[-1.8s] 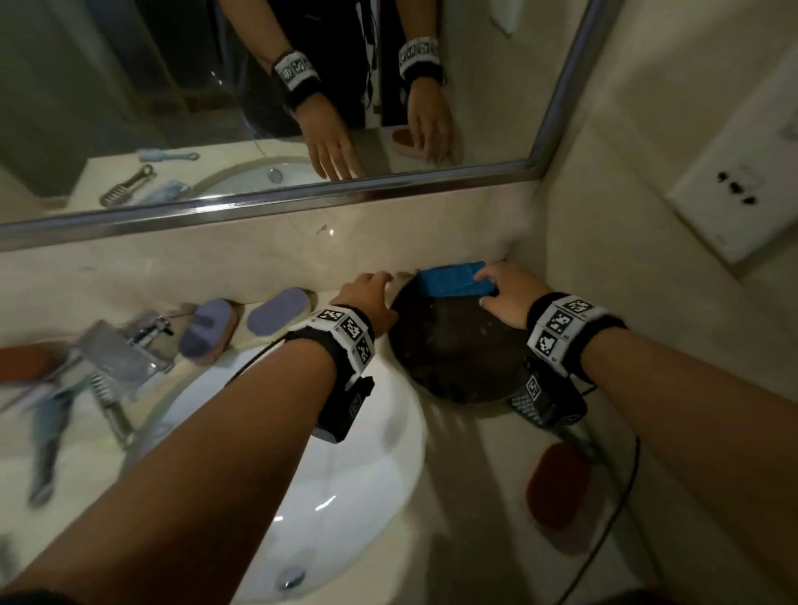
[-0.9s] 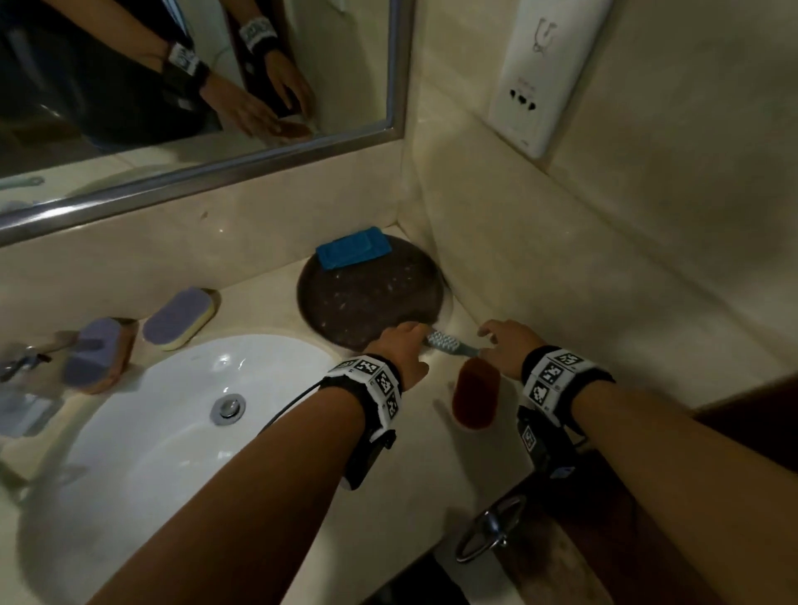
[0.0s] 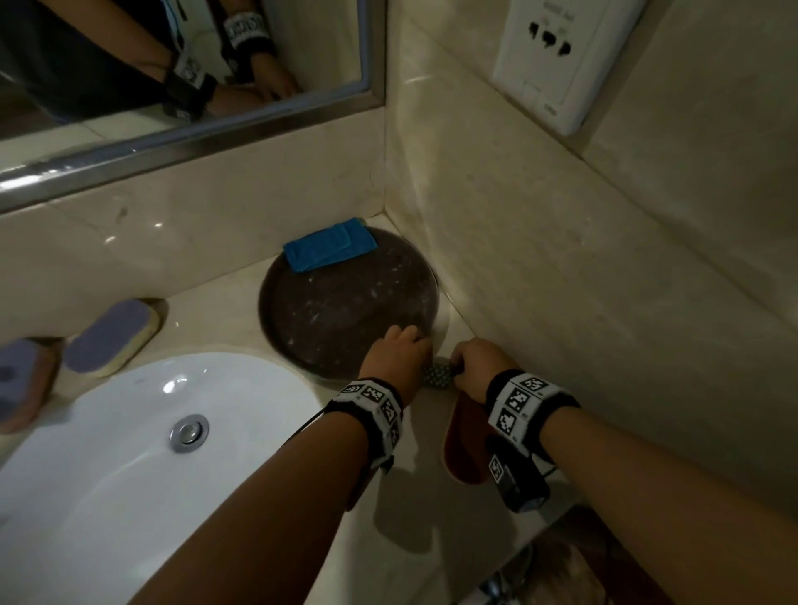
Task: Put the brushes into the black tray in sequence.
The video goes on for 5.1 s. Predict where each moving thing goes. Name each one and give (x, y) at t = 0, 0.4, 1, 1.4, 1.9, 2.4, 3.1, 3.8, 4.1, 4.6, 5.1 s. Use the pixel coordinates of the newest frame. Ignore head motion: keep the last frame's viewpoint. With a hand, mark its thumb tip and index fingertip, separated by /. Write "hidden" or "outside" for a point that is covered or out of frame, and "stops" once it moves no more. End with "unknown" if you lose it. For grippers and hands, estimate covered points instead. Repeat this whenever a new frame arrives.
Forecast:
grey-blue handled brush: (440, 373) (406, 330) (275, 306) (293, 306) (288, 300) stops
left hand: (421, 362)/(430, 351) (385, 334)/(386, 320) (240, 292)/(224, 277) (274, 297)/(263, 273) (270, 293)/(267, 266) (180, 345)/(155, 305) outside outside outside outside outside
right hand: (458, 374)/(455, 366) (425, 337)/(417, 331) (286, 327)/(283, 316) (299, 316)/(299, 298) (297, 303)/(295, 287) (254, 302)/(249, 280) outside outside outside outside outside

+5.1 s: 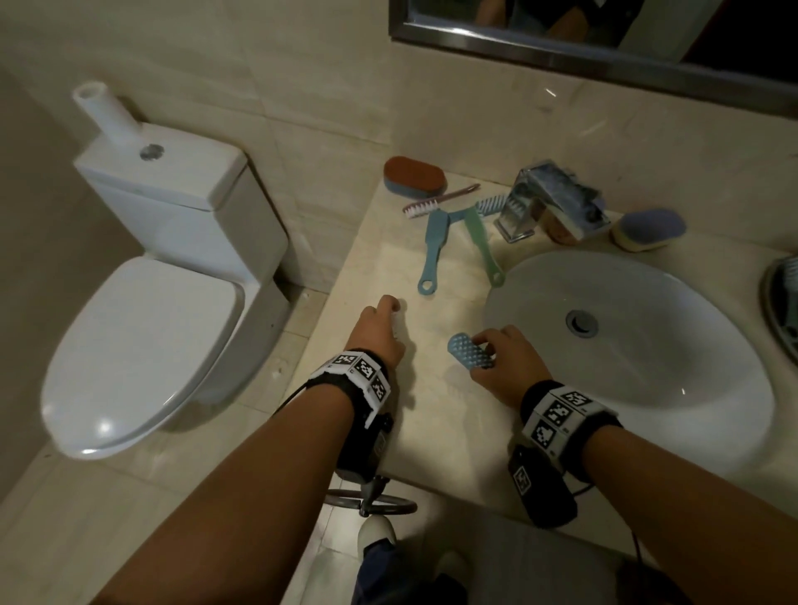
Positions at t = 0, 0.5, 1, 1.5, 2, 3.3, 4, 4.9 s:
pink handled brush: (412, 323) (418, 281) (562, 250) outside outside outside outside outside
blue handled brush: (471, 352) (495, 281) (654, 292) outside outside outside outside outside
left hand: (393, 341)/(397, 308) (429, 297)/(426, 253) (577, 276)/(573, 225) outside outside outside outside (641, 283)/(603, 216)
right hand: (472, 369)/(472, 343) (490, 297)/(497, 267) (643, 282)/(650, 245) outside outside outside outside outside/(790, 218)

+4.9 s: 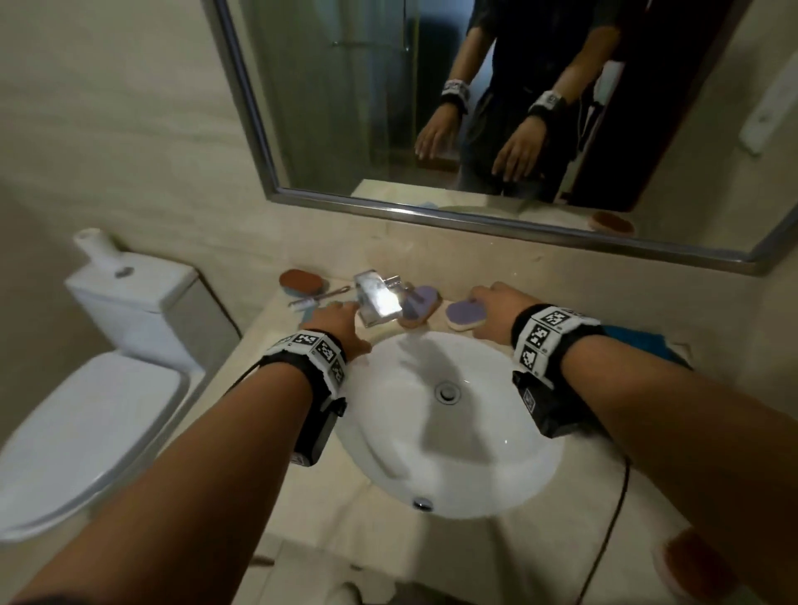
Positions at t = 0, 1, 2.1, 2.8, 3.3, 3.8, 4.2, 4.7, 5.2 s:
teal handled brush: hidden (303, 334) (290, 303) (287, 305) (465, 355) (575, 404) (611, 383) (627, 352) (627, 360)
green handled brush: hidden hidden (320, 319) (315, 302) (521, 350) (666, 388) (671, 371) (657, 381) (648, 378)
left hand: (370, 345)/(355, 304) (295, 322)/(298, 300) (278, 303)/(289, 287) (279, 317)/(289, 296) (474, 369)/(485, 342) (606, 382)/(598, 352) (629, 359)/(624, 341) (637, 345)/(633, 334) (638, 343)/(635, 330)
right hand: (472, 329)/(468, 301) (324, 318)/(332, 301) (307, 303)/(319, 290) (301, 306)/(318, 289) (509, 361)/(530, 342) (656, 392)/(678, 382) (668, 372)/(674, 363) (653, 360)/(667, 348) (644, 359)/(656, 345)

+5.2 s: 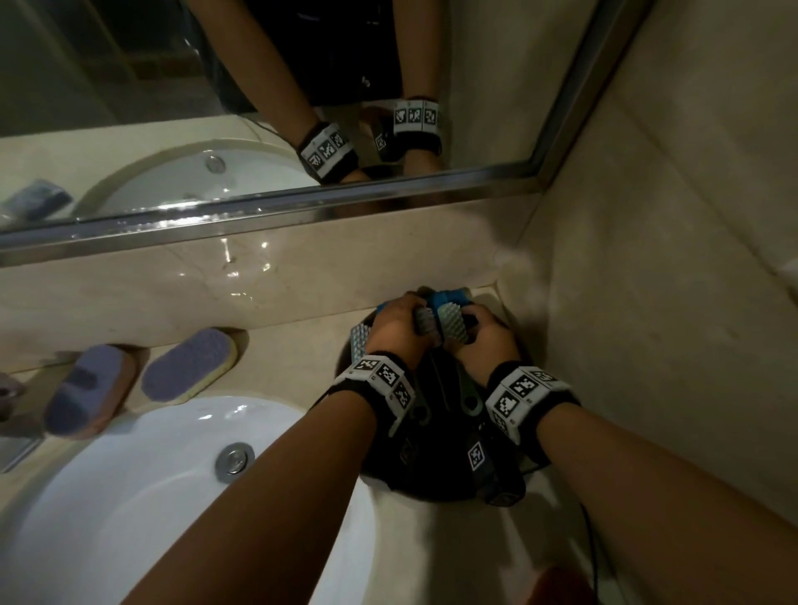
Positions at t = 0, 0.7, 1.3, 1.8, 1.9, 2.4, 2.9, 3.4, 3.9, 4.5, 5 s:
teal handled brush: (430, 343) (432, 364) (432, 364) (432, 364) (432, 364) hidden hidden hidden hidden hidden hidden
left hand: (432, 324)/(427, 301) (388, 357)/(382, 318) (387, 358)/(376, 320) (280, 395)/(269, 314) (238, 426)/(222, 324) outside outside outside outside outside outside
right hand: (446, 341)/(458, 309) (444, 348)/(451, 326) (446, 345)/(452, 325) (396, 373)/(388, 316) (371, 394)/(366, 324) outside/(168, 552) outside outside outside outside outside

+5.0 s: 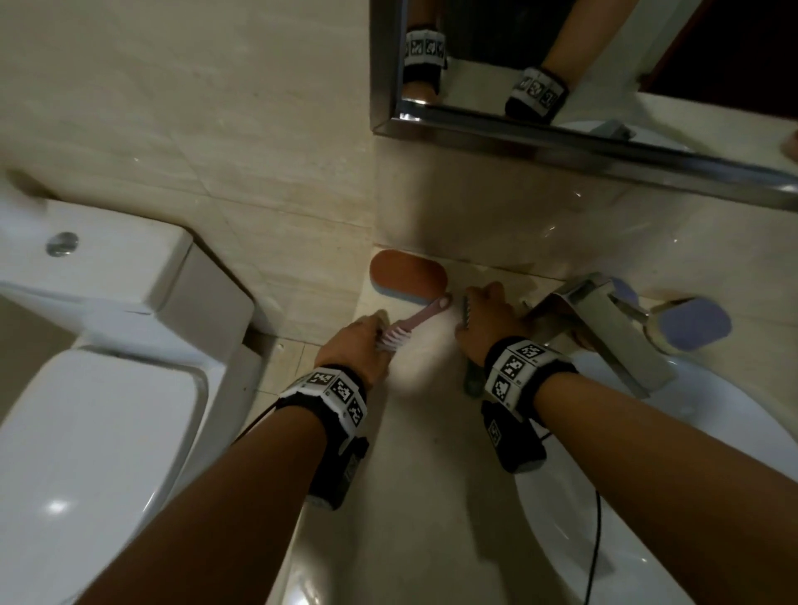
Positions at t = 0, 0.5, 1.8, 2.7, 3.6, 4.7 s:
pink handled brush: (414, 321) (402, 332) (372, 384) outside outside outside
blue handled brush: (470, 334) (451, 328) (460, 327) outside outside outside
left hand: (397, 340)/(384, 332) (385, 349)/(378, 337) (369, 337)/(361, 321) outside outside outside
right hand: (462, 327)/(466, 302) (454, 329)/(469, 314) (453, 348)/(462, 313) outside outside outside

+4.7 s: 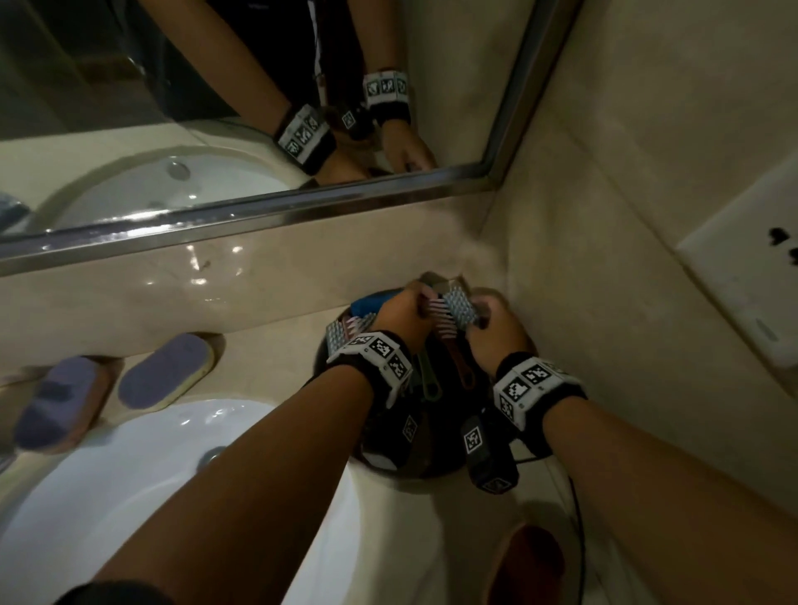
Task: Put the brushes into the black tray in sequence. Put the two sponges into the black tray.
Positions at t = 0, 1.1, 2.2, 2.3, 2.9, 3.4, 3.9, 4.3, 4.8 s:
blue handled brush: (463, 312) (457, 329) stops
red-brown oval sponge: (527, 566) (527, 566) (527, 566) (527, 566) (527, 566) (527, 566) (519, 557) (521, 557) (499, 542)
left hand: (429, 316)/(433, 303) (432, 321)/(432, 286) (428, 352)/(414, 297) (417, 355)/(401, 297) (307, 474)/(290, 385) outside/(402, 562) outside/(509, 584) outside/(510, 592) outside/(483, 590)
right hand: (471, 322)/(468, 300) (461, 338)/(465, 321) (466, 354)/(463, 327) (464, 357)/(460, 322) (429, 420)/(401, 355) outside/(496, 530) outside/(533, 551) outside/(543, 542) outside/(519, 543)

